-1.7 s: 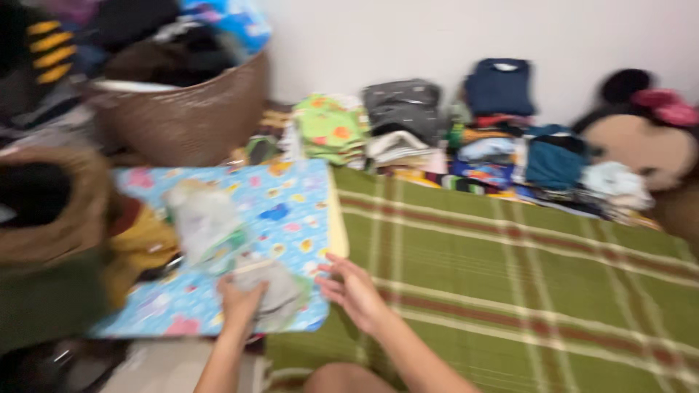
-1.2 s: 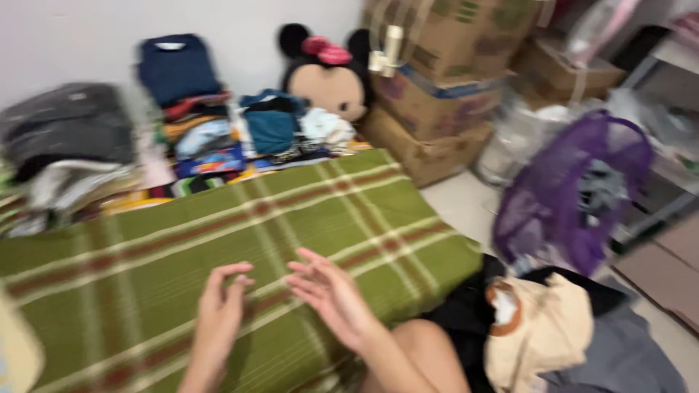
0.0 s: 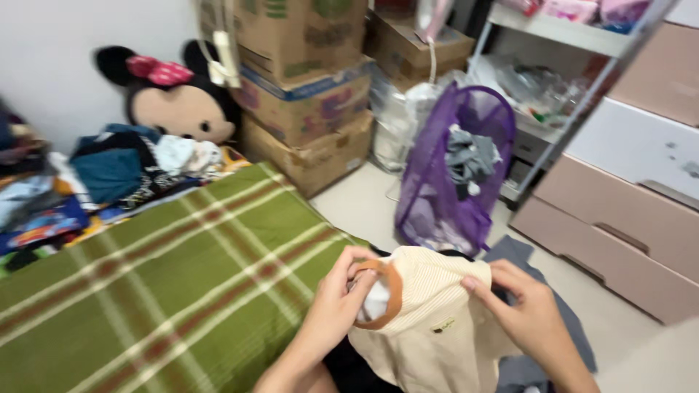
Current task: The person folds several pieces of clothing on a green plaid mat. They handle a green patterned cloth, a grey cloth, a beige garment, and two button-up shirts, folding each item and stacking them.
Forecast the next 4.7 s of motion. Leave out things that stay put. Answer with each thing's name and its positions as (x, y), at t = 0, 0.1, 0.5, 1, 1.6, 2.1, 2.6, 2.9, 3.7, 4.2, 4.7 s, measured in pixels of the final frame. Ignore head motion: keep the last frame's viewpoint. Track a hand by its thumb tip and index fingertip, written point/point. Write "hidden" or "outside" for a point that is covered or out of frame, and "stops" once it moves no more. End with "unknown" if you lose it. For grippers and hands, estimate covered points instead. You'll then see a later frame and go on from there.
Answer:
beige shirt with orange collar: (431, 322) (413, 323) (220, 392) outside outside outside outside outside (112, 378) (77, 212) (111, 330)
left hand: (374, 271)/(376, 265) (360, 263)/(363, 259) (181, 287)/(194, 274) outside outside outside outside outside outside outside outside
right hand: (467, 282)/(473, 277) (439, 265)/(453, 247) (265, 275)/(252, 263) (56, 306)/(40, 287) (20, 332)/(23, 312) (18, 336)/(35, 319) outside (19, 372)/(29, 350) (44, 255)/(55, 242) outside (174, 306)/(191, 273)

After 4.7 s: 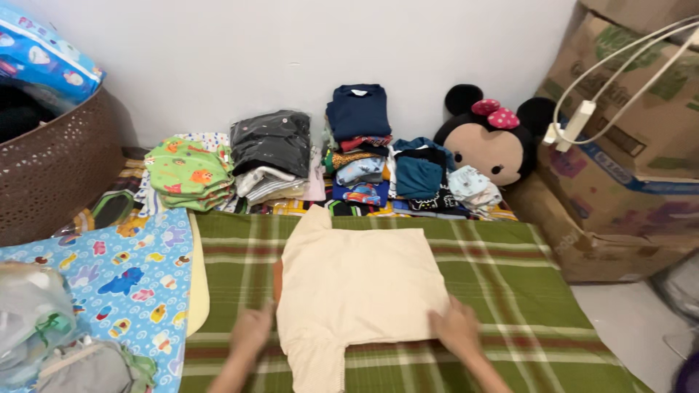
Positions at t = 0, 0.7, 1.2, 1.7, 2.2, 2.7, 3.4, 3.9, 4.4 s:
beige shirt with orange collar: (360, 288) (395, 254) (405, 188) (405, 286) (391, 266) stops
left hand: (272, 304)/(268, 320) (287, 183)/(304, 190) (310, 157)/(324, 156) (307, 323)/(297, 316) outside outside (326, 88)/(364, 92) (514, 282)/(491, 215) (686, 58)/(670, 31)
right hand: (428, 311)/(448, 292) (507, 223)/(496, 224) (533, 205)/(526, 206) (504, 353)/(496, 351) outside outside (559, 287)/(553, 298) (569, 136)/(545, 145) (698, 318)/outside

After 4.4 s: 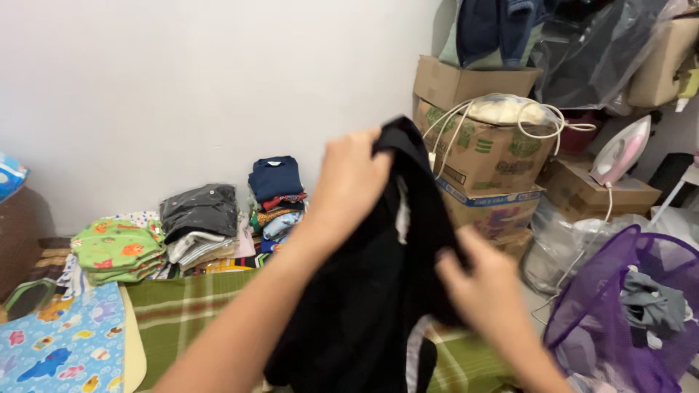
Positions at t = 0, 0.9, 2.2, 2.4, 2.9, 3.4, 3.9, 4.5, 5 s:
black button-up shirt with red logo: (366, 278) (391, 316) (330, 362) (343, 363) (338, 390) (277, 365) (290, 344) (316, 331) (365, 368)
left hand: (383, 146)/(382, 137) (341, 211)/(332, 175) (241, 321)/(247, 320) (257, 370)/(275, 340) (273, 379)/(313, 359) (250, 265)/(244, 271) (249, 233)/(246, 232) (286, 243)/(268, 223) (344, 354)/(357, 309)
right hand: (437, 249)/(454, 217) (426, 172)/(445, 171) (395, 302)/(380, 297) (478, 261)/(485, 236) (342, 341)/(316, 298) (296, 280)/(293, 262) (308, 272)/(317, 264) (352, 255)/(344, 275) (385, 267)/(378, 278)

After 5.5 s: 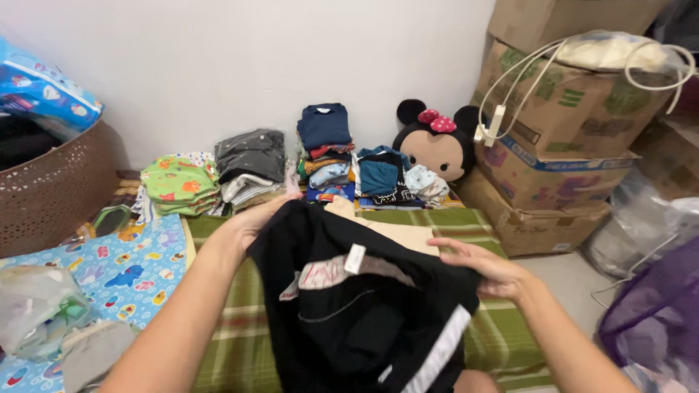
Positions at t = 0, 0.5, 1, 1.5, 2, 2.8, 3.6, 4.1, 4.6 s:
black button-up shirt with red logo: (366, 306) (355, 324) (354, 284) (373, 250) (339, 318) (336, 340) (344, 326) (348, 318) (345, 323)
left hand: (297, 195)/(307, 202) (290, 274)/(303, 265) (254, 204)/(269, 193) (213, 167)/(212, 144) (289, 229)/(296, 227) (202, 272)/(206, 256) (335, 244)/(338, 236) (351, 244)/(354, 247) (349, 257)/(344, 259)
right hand: (447, 252)/(434, 245) (424, 301)/(415, 286) (453, 233)/(445, 223) (550, 172)/(550, 157) (390, 282)/(389, 279) (397, 308)/(397, 293) (411, 234)/(397, 227) (382, 246)/(384, 238) (363, 267)/(362, 258)

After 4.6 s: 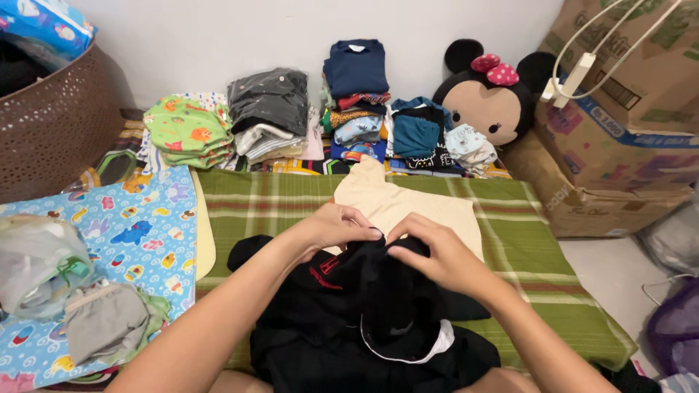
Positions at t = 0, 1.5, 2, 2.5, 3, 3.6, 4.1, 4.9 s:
black button-up shirt with red logo: (366, 317) (362, 308) (364, 313) (366, 314) (371, 315) (376, 274) (473, 243) (410, 313)
left hand: (374, 236)/(367, 236) (373, 215)/(365, 212) (380, 236)/(365, 219) (386, 254)/(364, 225) (341, 270)/(344, 261) (346, 170)/(351, 147) outside (335, 235)/(336, 210)
right hand: (394, 255)/(394, 244) (381, 222)/(383, 211) (391, 241)/(384, 241) (392, 242)/(388, 246) (409, 278)/(405, 271) (466, 200)/(462, 167) (647, 158)/(668, 84) (480, 237)/(486, 207)

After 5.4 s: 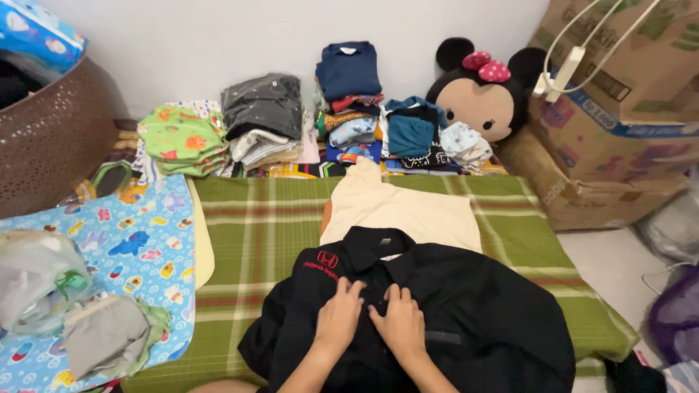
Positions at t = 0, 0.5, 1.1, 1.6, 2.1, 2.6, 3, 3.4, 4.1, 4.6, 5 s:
black button-up shirt with red logo: (404, 317) (410, 324) (396, 329) (403, 333) (405, 329) (406, 328) (406, 327) (399, 335) (400, 338) (404, 334) (406, 332)
left hand: (360, 303)/(359, 293) (376, 297)/(374, 299) (371, 305)/(374, 304) (374, 302)/(373, 301) (376, 300)/(372, 302) (378, 298)/(364, 292) (366, 309)/(366, 300) (350, 335)/(351, 326) (382, 338)/(382, 336) (381, 337)/(378, 336) (379, 335)/(378, 332)
right hand: (373, 308)/(390, 298) (389, 298)/(393, 299) (387, 305)/(382, 303) (382, 307)/(383, 302) (382, 306)/(385, 302) (384, 304)/(388, 296) (392, 299)/(395, 298) (381, 351)/(391, 348) (393, 348)/(395, 342) (391, 344)/(393, 343) (393, 343)/(387, 342)

